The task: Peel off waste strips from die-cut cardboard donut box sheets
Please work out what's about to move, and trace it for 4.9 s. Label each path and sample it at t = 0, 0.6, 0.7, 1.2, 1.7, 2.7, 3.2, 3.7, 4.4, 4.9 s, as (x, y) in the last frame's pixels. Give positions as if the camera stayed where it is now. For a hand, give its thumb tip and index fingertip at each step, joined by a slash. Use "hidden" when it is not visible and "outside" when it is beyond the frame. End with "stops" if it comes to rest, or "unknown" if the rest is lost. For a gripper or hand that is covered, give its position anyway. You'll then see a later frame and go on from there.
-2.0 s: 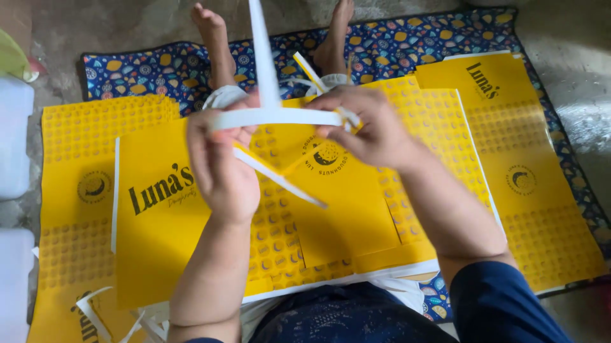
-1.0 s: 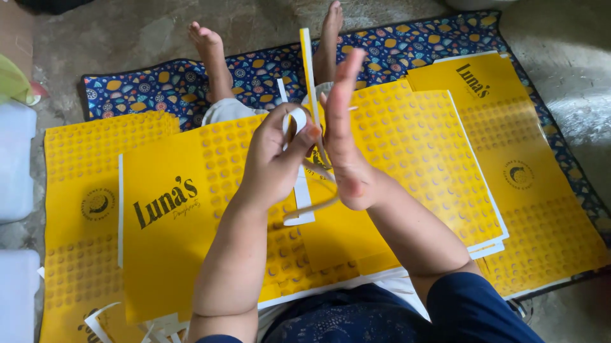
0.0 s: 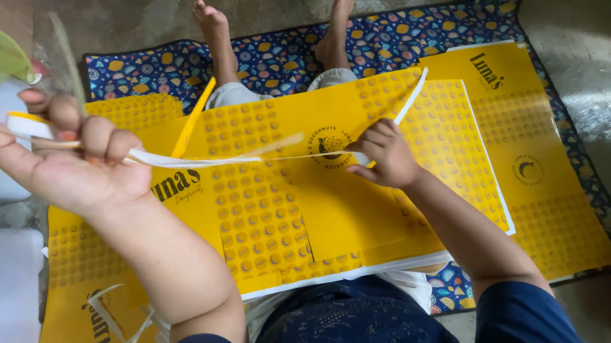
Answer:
white and yellow cardboard waste strips: (196, 160) (324, 186) (320, 187) (288, 173) (326, 197) (317, 192) (303, 190) (307, 200) (232, 239) outside
left hand: (9, 123)/(36, 102) (289, 150)/(337, 115) (314, 126)/(332, 133) (252, 154)/(286, 172) (306, 161)/(320, 175) (331, 200)/(325, 180) (307, 192)/(303, 185) (315, 206)/(306, 172) (222, 262)/(216, 216) outside
right hand: (346, 168)/(345, 150) (347, 286)/(339, 254) (344, 280)/(338, 253) (317, 222)/(334, 139) (341, 176)/(348, 183) (329, 207)/(333, 184) (314, 189)/(323, 182) (314, 198)/(325, 185) (263, 220)/(252, 221) outside

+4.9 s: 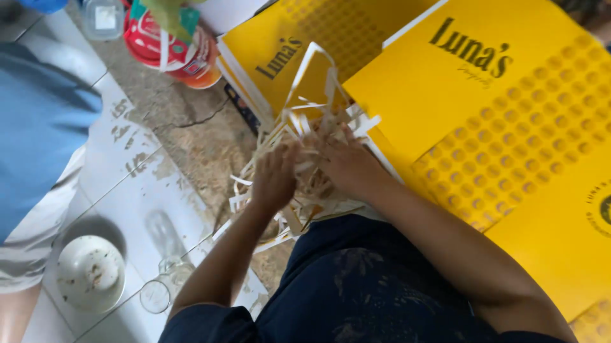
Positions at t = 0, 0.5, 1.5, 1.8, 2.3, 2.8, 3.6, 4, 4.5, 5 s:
yellow Luna's donut box sheet: (535, 162) (535, 162) (552, 186) (565, 179) (605, 190) (542, 202) (588, 173) (590, 158) (565, 142) (586, 155)
left hand: (292, 172)/(298, 143) (312, 201)/(297, 160) (430, 51)/(429, 34) (419, 34)/(431, 5) (434, 30)/outside (447, 65)/(458, 39) (423, 30)/outside (416, 12)/outside (391, 1)/outside (424, 13)/(424, 16)
right hand: (321, 168)/(318, 160) (322, 193)/(321, 180) outside outside outside (423, 225)/(425, 208) outside outside outside outside

